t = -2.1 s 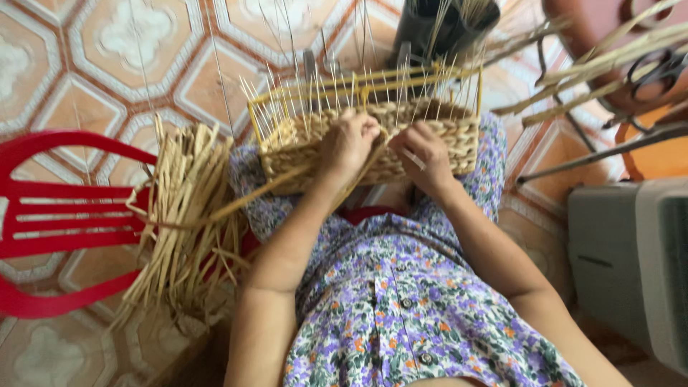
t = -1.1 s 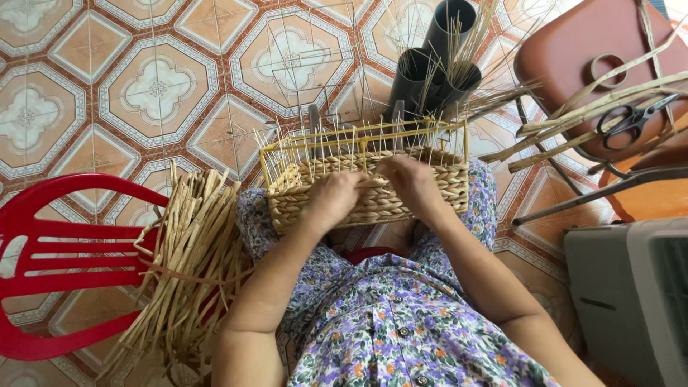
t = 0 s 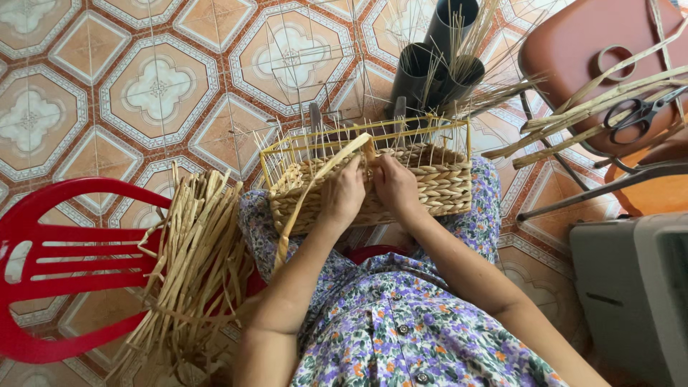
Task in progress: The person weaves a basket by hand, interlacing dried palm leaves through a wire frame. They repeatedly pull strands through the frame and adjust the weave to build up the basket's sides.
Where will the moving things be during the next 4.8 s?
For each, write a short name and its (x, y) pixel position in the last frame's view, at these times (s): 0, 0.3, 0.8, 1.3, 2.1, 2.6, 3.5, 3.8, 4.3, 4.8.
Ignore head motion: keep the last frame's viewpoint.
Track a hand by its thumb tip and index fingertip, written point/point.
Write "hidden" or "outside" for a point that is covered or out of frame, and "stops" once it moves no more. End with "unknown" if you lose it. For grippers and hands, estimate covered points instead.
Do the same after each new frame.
dried palm leaf strand: (314, 183) (317, 187) (318, 182) (331, 167) (414, 148) (322, 186) (274, 200) (279, 197) (250, 212) (252, 210)
dried palm leaf strand: (242, 310) (242, 310) (242, 310) (242, 310) (242, 310) (242, 310) (242, 310) (361, 187) (230, 238) (219, 193)
left hand: (359, 174)/(357, 160) (360, 157)/(357, 140) (353, 158)/(355, 158) (356, 166)/(354, 148) (336, 179)/(339, 181) (280, 188)/(289, 189) (357, 204)/(342, 167) (349, 185)/(358, 171) (333, 193)/(332, 175) (353, 179)/(339, 173)
right hand: (376, 165)/(377, 161) (370, 168)/(368, 165) (371, 170)/(379, 150) (365, 151)/(373, 143) (388, 149)/(388, 153) (428, 140)/(425, 130) (381, 164)/(378, 156) (371, 168)/(368, 156) (355, 186)/(349, 171) (354, 178)/(355, 167)

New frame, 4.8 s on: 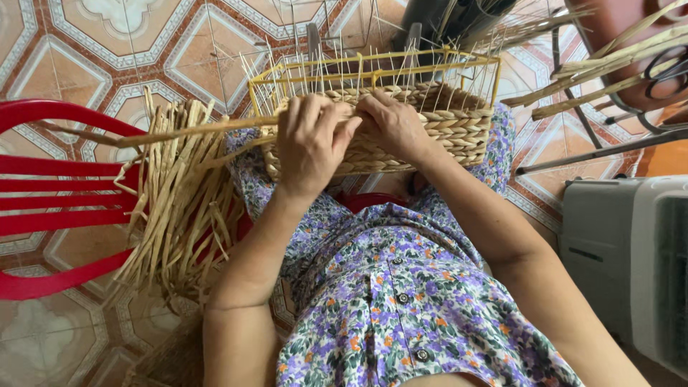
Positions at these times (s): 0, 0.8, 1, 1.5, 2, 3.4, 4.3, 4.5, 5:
dried palm leaf strand: (239, 153) (249, 178) (249, 178) (249, 186) (245, 178) (239, 153) (226, 165) (218, 146) (232, 156)
dried palm leaf strand: (199, 129) (215, 34) (195, 105) (252, 167) (227, 170) (319, 143) (201, 185) (194, 103) outside
left hand: (359, 122)/(342, 114) (349, 104)/(349, 103) (361, 127)/(361, 122) (335, 134)/(318, 127) (332, 139)/(335, 128) (310, 135)/(295, 120) (317, 139)/(319, 127) (327, 127)/(317, 120) (330, 114)/(327, 109)
right hand: (358, 121)/(361, 107) (368, 112)/(367, 102) (359, 110)/(359, 104) (361, 107)/(368, 102) (356, 116)/(350, 104) (342, 115)/(344, 110) (325, 143)/(326, 133) (331, 120)/(332, 114) (344, 114)/(345, 109)

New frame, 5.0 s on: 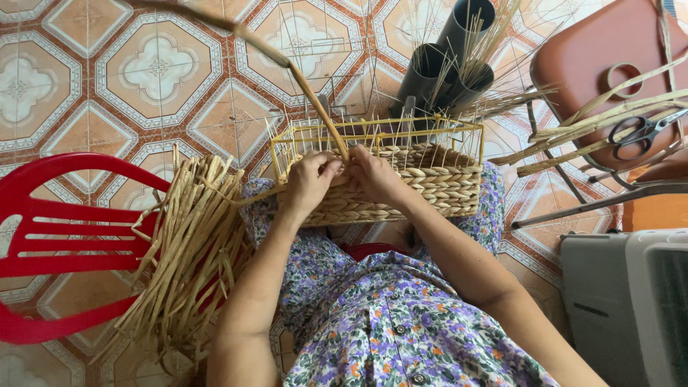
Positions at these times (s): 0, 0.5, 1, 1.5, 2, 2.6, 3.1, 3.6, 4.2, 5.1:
dried palm leaf strand: (253, 199) (252, 216) (311, 203) (234, 212) (244, 142) (271, 188) (221, 201) (292, 185) (230, 212) (243, 218)
dried palm leaf strand: (296, 73) (252, 196) (231, 208) (218, 214) (227, 205) (227, 205) (261, 216) (293, 226) (209, 224) (265, 82)
left hand: (340, 166)/(338, 162) (321, 187)/(310, 172) (312, 183)/(300, 170) (307, 186)/(308, 182) (321, 173)/(312, 171) (311, 168)/(315, 164) (309, 179)/(289, 148) (284, 188)/(275, 187) (304, 194)/(303, 180) (311, 168)/(306, 174)
right hand: (352, 166)/(353, 162) (342, 170)/(343, 165) (343, 164)/(346, 159) (325, 185)/(319, 164) (327, 165)/(333, 160) (331, 162)/(331, 161) (331, 169)/(324, 165) (329, 166)/(331, 163) (315, 190)/(312, 171) (322, 168)/(322, 164)

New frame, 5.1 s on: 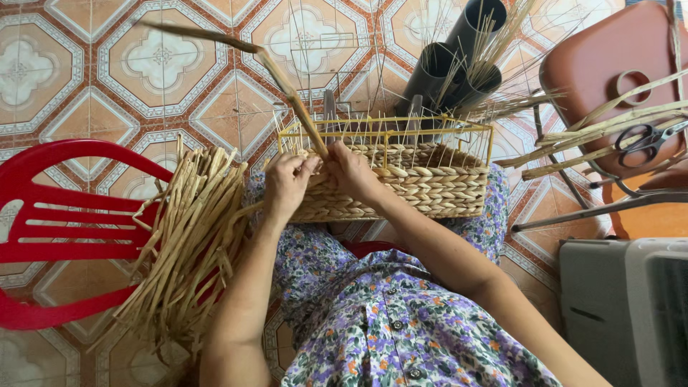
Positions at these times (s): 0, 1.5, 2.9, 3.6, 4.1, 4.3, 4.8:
dried palm leaf strand: (247, 210) (228, 196) (279, 176) (230, 209) hidden hidden hidden
dried palm leaf strand: (274, 73) (234, 201) (299, 196) (208, 220) (205, 162) (235, 146) (241, 120)
left hand: (317, 161)/(312, 168) (294, 187)/(297, 172) (292, 177)/(280, 160) (290, 194)/(295, 175) (290, 172)/(275, 168) (287, 174)/(282, 170) (291, 169)/(288, 171)
right hand: (328, 162)/(328, 158) (314, 170)/(308, 156) (306, 169)/(308, 163) (314, 155)/(322, 149) (295, 179)/(300, 167) (298, 171)/(304, 165) (304, 166)/(304, 162)

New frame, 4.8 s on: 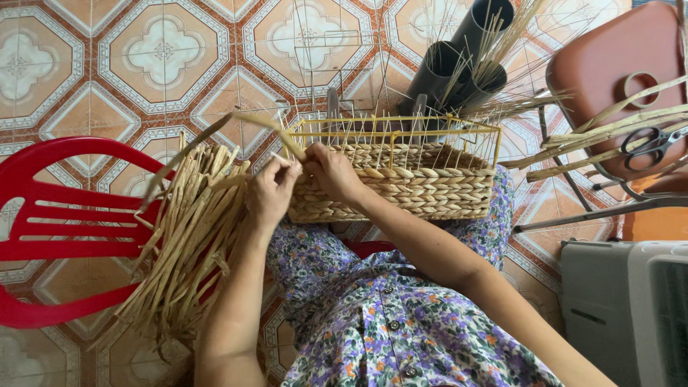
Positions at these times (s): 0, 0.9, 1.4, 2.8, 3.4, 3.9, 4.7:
dried palm leaf strand: hidden (276, 212) (230, 210) (279, 116) (278, 150) (257, 178) (278, 179)
dried palm leaf strand: (247, 117) (275, 176) hidden (275, 205) stops
left hand: (296, 167)/(293, 169) (284, 180)/(273, 175) (288, 186)/(283, 174) (285, 163)/(295, 153) (261, 174)/(266, 168) (220, 181)/(223, 180) (284, 187)/(279, 172)
right hand: (309, 164)/(310, 160) (303, 165)/(306, 160) (300, 164)/(308, 164) (284, 184)/(295, 167) (298, 171)/(300, 164) stops

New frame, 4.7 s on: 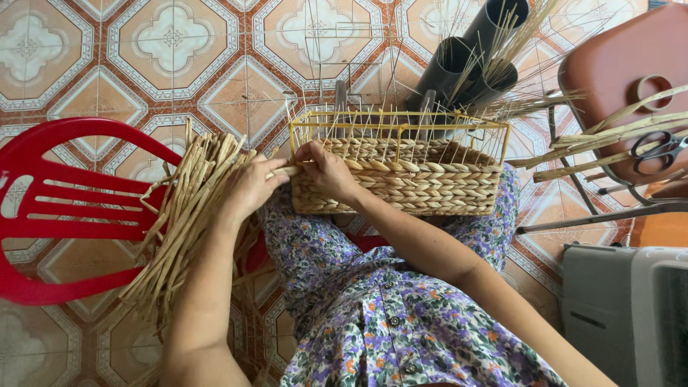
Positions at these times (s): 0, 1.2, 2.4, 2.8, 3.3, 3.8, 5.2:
woven basket with yellow wire frame: (398, 163) (406, 164) (369, 147) (370, 150) (377, 151) (402, 149) (391, 148)
dried palm leaf strand: (282, 171) (279, 149) (339, 135) (344, 141) (351, 140) (320, 142) (251, 152)
dried palm leaf strand: (279, 195) (279, 195) (279, 195) (279, 195) (354, 191) (312, 151) (215, 150)
left hand: (287, 180)/(282, 164) (266, 136)/(271, 130) (261, 106)/(254, 94) (290, 110)/(279, 97) (368, 160)/(344, 129) (321, 157)/(321, 131) (293, 159)/(288, 153)
right hand: (306, 163)/(300, 156) (307, 140)/(313, 135) (389, 123)/(397, 113) (408, 114)/(410, 111) (405, 120)/(401, 110) (341, 129)/(327, 117) (282, 145)/(298, 137)

